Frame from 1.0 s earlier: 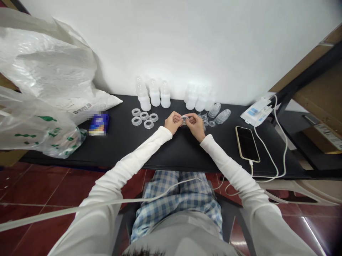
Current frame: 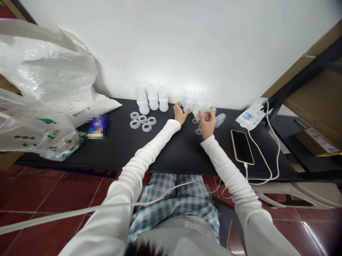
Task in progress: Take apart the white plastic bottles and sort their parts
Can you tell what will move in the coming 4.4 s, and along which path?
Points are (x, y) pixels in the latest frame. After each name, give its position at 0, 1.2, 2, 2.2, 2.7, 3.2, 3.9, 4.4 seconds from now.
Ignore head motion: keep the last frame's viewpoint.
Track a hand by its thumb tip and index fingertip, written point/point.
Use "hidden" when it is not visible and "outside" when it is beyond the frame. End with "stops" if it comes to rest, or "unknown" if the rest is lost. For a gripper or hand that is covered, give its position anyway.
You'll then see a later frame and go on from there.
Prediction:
white plastic bottle: (188, 104) (174, 123) (178, 126) (182, 125) (184, 125) (176, 118) (179, 121) (180, 126)
translucent screw ring: (206, 114) (186, 119) (189, 125) (194, 124) (195, 125) (185, 115) (190, 118) (191, 122)
clear silicone nipple: (207, 114) (190, 118) hidden hidden hidden (190, 114) (195, 116) hidden
clear dome cap: (213, 111) (213, 111) (213, 111) (213, 111) (213, 111) (213, 110) (201, 115) (198, 120)
left hand: (189, 109)/(182, 103) (174, 115)/(177, 124) (178, 117)/(179, 123) (185, 128)/(184, 119) (183, 127)/(188, 126) (174, 121)/(177, 112) (181, 126)/(179, 116) (182, 122)/(181, 124)
right hand: (200, 110)/(203, 112) (190, 121)/(189, 116) (187, 122)/(186, 122) (196, 117)/(193, 122) (197, 118)/(196, 126) (211, 111)/(214, 103) (202, 111)/(200, 109) (195, 115)/(195, 120)

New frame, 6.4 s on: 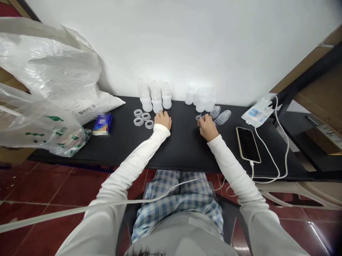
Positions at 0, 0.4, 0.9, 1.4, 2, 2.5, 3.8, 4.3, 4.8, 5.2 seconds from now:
white plastic bottle: (189, 96) (189, 96) (189, 96) (189, 96) (189, 96) (189, 96) (189, 96) (189, 95) (187, 105) (181, 115)
translucent screw ring: hidden (176, 119) (187, 119) (185, 120) (185, 122) (186, 119) (186, 118) (215, 110) (212, 109) (194, 113)
clear silicone nipple: (200, 124) (193, 124) (188, 120) (186, 121) (186, 122) (186, 121) (188, 114) (215, 110) (212, 110) (198, 112)
left hand: (170, 118)/(168, 116) (178, 122)/(175, 117) (185, 115)/(183, 117) (186, 117)/(185, 118) (187, 120)/(185, 121) (186, 121)/(181, 119) (184, 121)/(182, 115) (190, 99)/(185, 93) (189, 111)/(185, 102) (186, 120)/(184, 109)
right hand: (203, 125)/(199, 125) (195, 122)/(191, 120) (190, 120)/(191, 118) (186, 118)/(187, 117) (184, 120)/(189, 122) (185, 120)/(187, 120) (187, 119)/(186, 116) (209, 106)/(212, 108) (207, 107)/(209, 107) (197, 114)/(198, 110)

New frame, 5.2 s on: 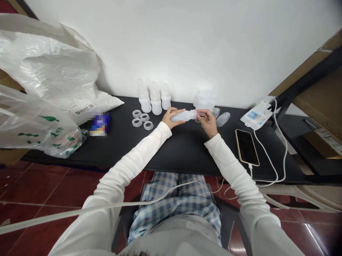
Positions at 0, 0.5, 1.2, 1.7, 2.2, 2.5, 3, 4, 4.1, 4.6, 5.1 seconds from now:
white plastic bottle: (181, 117) (178, 122) (183, 121) (188, 125) (185, 120) (184, 119) (184, 125) (186, 124) (187, 121) (168, 104) (168, 103)
translucent screw ring: (193, 114) (190, 118) (195, 121) (200, 126) (195, 117) (194, 116) (196, 122) (196, 122) (197, 120) (167, 97) (167, 96)
clear silicone nipple: (197, 114) (194, 117) hidden hidden (200, 117) (198, 115) (201, 120) hidden hidden hidden hidden
clear dome cap: (226, 117) (226, 117) (226, 117) (226, 117) (225, 115) (224, 115) (204, 119) (202, 121) (203, 119) (166, 90) (166, 90)
left hand: (185, 122)/(183, 110) (179, 112)/(181, 123) (187, 124)/(185, 116) (188, 124)/(192, 125) (189, 125)/(187, 114) (187, 124)/(184, 113) (188, 124)/(188, 120) (191, 130)/(188, 118) (190, 127)/(186, 115) (173, 109)/(164, 101) (170, 110)/(169, 109)
right hand: (196, 115)/(197, 111) (194, 121)/(193, 116) (194, 118)/(194, 115) (202, 114)/(198, 123) (216, 109)/(218, 105) (223, 109)/(224, 109) (203, 114)/(199, 114) (200, 114)/(201, 118) (201, 112)/(200, 117) (200, 119)/(198, 118) (197, 121)/(195, 120)

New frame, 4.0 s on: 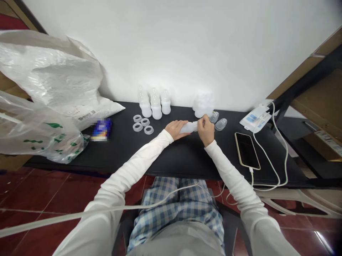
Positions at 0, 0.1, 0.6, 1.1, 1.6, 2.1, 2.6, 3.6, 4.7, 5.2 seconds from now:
white plastic bottle: (185, 128) (186, 125) (168, 109) (167, 107) (167, 111) stops
translucent screw ring: (195, 126) (196, 124) (167, 103) stops
translucent screw ring: (149, 129) (149, 129) (149, 129) (149, 129) (151, 129) (185, 119) (190, 124) stops
clear silicone nipple: hidden hidden (196, 124) (196, 124) (196, 121) (195, 120) (191, 124) (189, 125) (189, 121) (193, 121)
clear dome cap: (201, 125) (201, 123) (166, 96) stops
left hand: (190, 134)/(187, 122) (189, 131)/(185, 119) (173, 113)/(163, 106) (169, 115)/(169, 114) (163, 133)/(161, 126) (184, 119)/(183, 115) (191, 121)/(189, 120) (191, 124)/(188, 121) (188, 124)/(183, 122) (187, 123)/(185, 117)
right hand: (199, 118)/(200, 123) (200, 116)/(199, 121) (199, 123)/(197, 122) (197, 125)/(195, 123) (196, 122)/(195, 120) (197, 118)/(197, 118) (189, 122)/(196, 119) (189, 123)/(191, 122) (187, 125)/(191, 120) (193, 121)/(195, 121)

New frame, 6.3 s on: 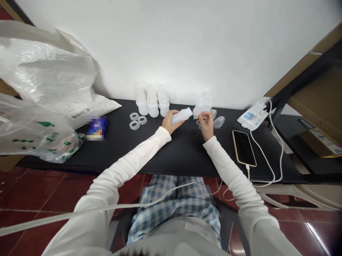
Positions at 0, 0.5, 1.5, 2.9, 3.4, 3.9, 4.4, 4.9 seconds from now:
white plastic bottle: (181, 116) (176, 125) (180, 125) (185, 127) (177, 121) (178, 124) (179, 128) (183, 126)
translucent screw ring: (204, 116) (188, 120) (193, 123) (196, 127) (188, 118) (191, 121) (192, 124) (193, 124)
clear silicone nipple: (205, 116) (193, 120) hidden hidden (193, 117) (196, 119) (196, 123) hidden
clear dome cap: (220, 121) (220, 121) (220, 121) (220, 121) (215, 120) (208, 119) (198, 122) (199, 123)
left hand: (184, 121)/(179, 114) (178, 115)/(178, 123) (184, 126)/(181, 119) (186, 132)/(189, 121) (180, 126)/(179, 116) (182, 124)/(180, 121) (181, 116)/(184, 128) (187, 130)/(184, 121)
right hand: (199, 115)/(202, 114) (192, 122)/(191, 118) (196, 118)/(195, 119) (197, 118)/(194, 124) (217, 110)/(223, 110) (215, 111)/(208, 112) (201, 120)/(194, 118) (201, 115)/(197, 120)

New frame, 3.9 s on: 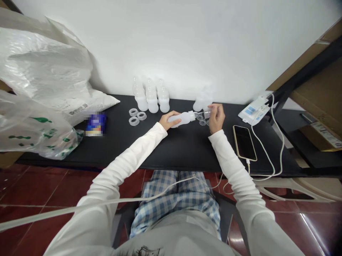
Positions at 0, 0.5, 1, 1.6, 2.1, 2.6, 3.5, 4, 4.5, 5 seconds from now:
white plastic bottle: (178, 119) (179, 123) (184, 122) (184, 122) (183, 115) (181, 107) (173, 98) stops
translucent screw ring: (191, 116) (192, 120) (194, 120) (194, 120) (193, 110) (182, 101) (173, 90) stops
translucent screw ring: (142, 115) (142, 115) (142, 115) (142, 115) (142, 115) (142, 115) (175, 120) (183, 117) stops
clear silicone nipple: hidden hidden hidden hidden hidden (201, 117) (199, 118) (195, 115) (186, 117) (185, 117)
clear dome cap: (209, 114) (199, 118) (200, 118) (200, 119) (198, 107) (182, 94) (173, 84) stops
left hand: (182, 120)/(180, 116) (182, 111)/(184, 124) (188, 126)/(184, 116) (188, 124)/(186, 119) (184, 119)/(181, 111) (172, 123)/(169, 112) (177, 125)/(177, 118) (185, 116)/(185, 115) (182, 111)/(183, 113) (187, 115)/(185, 113)
right hand: (217, 106)/(209, 107) (201, 115)/(195, 113) (202, 110)/(197, 116) (199, 111)/(197, 117) (195, 110)/(197, 106) (176, 105)/(185, 95) (198, 118)/(197, 116) (193, 115)/(193, 113) (187, 116)/(187, 115) (186, 115)/(189, 113)

